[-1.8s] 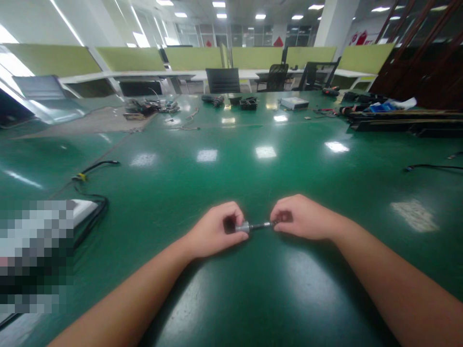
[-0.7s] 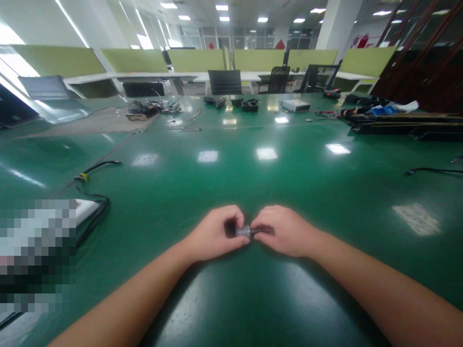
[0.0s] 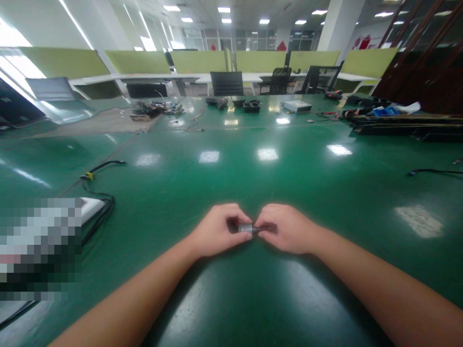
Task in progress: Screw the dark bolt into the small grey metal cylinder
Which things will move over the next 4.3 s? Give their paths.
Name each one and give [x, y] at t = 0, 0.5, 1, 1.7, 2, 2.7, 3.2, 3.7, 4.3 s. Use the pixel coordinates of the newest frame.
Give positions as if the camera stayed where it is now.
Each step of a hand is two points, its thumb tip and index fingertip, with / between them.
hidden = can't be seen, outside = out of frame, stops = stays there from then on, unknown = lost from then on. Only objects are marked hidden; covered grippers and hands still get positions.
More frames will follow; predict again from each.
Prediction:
small dark bolt: [262, 228] [264, 229] [269, 229] [275, 229] [281, 228] [260, 226] stops
right hand: [261, 234]/[258, 233] [263, 235]/[260, 234] [269, 235]/[265, 234] [275, 235]/[272, 234] [285, 234]/[279, 233] [255, 232]/[254, 230] [257, 231]/[255, 230] [259, 233]/[257, 231] [261, 233]/[258, 232]

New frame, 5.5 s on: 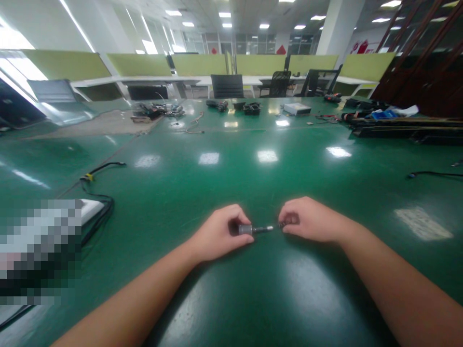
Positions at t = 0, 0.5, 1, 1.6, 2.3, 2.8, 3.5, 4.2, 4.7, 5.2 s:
small dark bolt: [284, 225] [260, 227] [260, 229] [262, 228] [265, 228] [269, 228] [276, 226] [281, 225] [257, 232] [259, 230]
left hand: [252, 239]/[247, 230] [254, 238]/[249, 230] [249, 235]/[249, 230] [249, 235]/[248, 229] [249, 235]/[248, 230] [249, 236]/[248, 230] [249, 237]/[248, 230] [246, 241]/[241, 233] [253, 244]/[242, 238] [247, 239]/[246, 229]
right hand: [285, 229]/[281, 228] [259, 234]/[257, 232] [257, 235]/[254, 232] [260, 234]/[258, 233] [265, 234]/[263, 232] [267, 233]/[265, 232] [274, 232]/[271, 230] [282, 232]/[280, 231] [255, 237]/[254, 235] [256, 236]/[254, 233]

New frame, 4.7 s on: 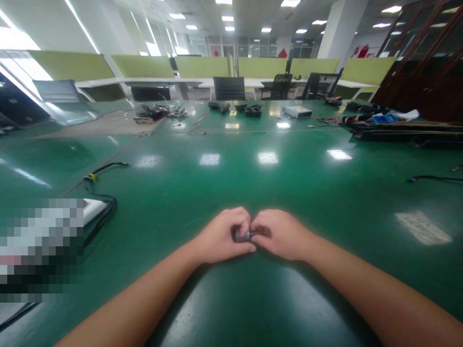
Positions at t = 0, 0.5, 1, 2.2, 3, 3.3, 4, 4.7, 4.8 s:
small dark bolt: [258, 233] [261, 231] [262, 232] [269, 231] [279, 228] [284, 226] [261, 231] stops
left hand: [255, 245]/[244, 239] [249, 240]/[248, 231] stops
right hand: [256, 238]/[256, 236] [258, 238]/[256, 235] [259, 238]/[260, 236] [267, 238]/[266, 236] [280, 237]/[277, 234] [285, 233]/[283, 232] [257, 239]/[256, 235] [261, 238]/[258, 236] [261, 238]/[257, 236]

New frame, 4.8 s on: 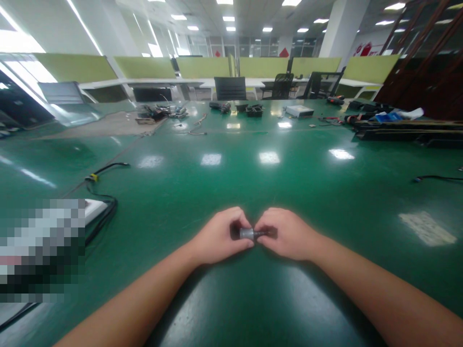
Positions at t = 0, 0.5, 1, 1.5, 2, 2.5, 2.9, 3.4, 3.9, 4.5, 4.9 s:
small dark bolt: [263, 233] [264, 234] [267, 233] [271, 232] [275, 232] [280, 230] [284, 227] [271, 231] [262, 231] stops
right hand: [261, 239]/[257, 237] [261, 239]/[258, 238] [266, 239]/[262, 238] [271, 238]/[268, 237] [275, 238]/[271, 236] [281, 236]/[276, 235] [286, 233]/[282, 232] [270, 237]/[267, 235] [259, 237]/[258, 235] stops

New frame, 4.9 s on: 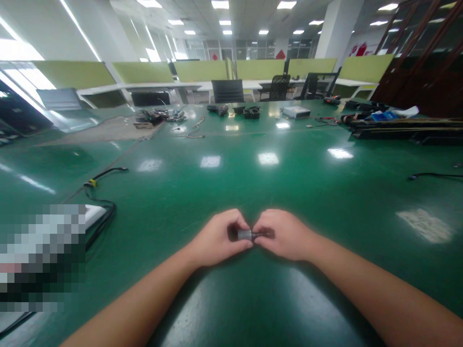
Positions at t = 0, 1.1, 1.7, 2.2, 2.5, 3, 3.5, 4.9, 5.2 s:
small dark bolt: [260, 234] [264, 234] [268, 233] [270, 233] [272, 233] [276, 233] [278, 232] [263, 235] [264, 235]
right hand: [257, 240]/[256, 239] [262, 240]/[261, 239] [266, 241]/[266, 239] [269, 240]/[268, 238] [271, 240]/[270, 238] [275, 240]/[273, 238] [275, 239]/[272, 237] [262, 242]/[259, 240] [263, 242]/[261, 239]

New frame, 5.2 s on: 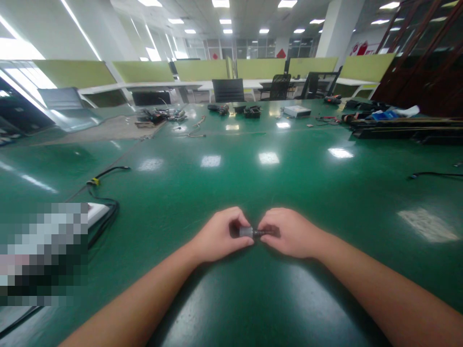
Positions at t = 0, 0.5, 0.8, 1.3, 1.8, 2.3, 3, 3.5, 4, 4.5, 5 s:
small dark bolt: [265, 232] [268, 232] [270, 231] [272, 230] [275, 230] [280, 228] [263, 233] [261, 232] [261, 232] stops
right hand: [264, 239]/[262, 237] [266, 238]/[264, 236] [268, 238]/[266, 235] [271, 237]/[268, 235] [275, 237]/[272, 235] [281, 235]/[277, 233] [262, 238]/[260, 235] [257, 239]/[255, 235] [258, 238]/[256, 235] [260, 238]/[258, 236] [262, 238]/[262, 237]

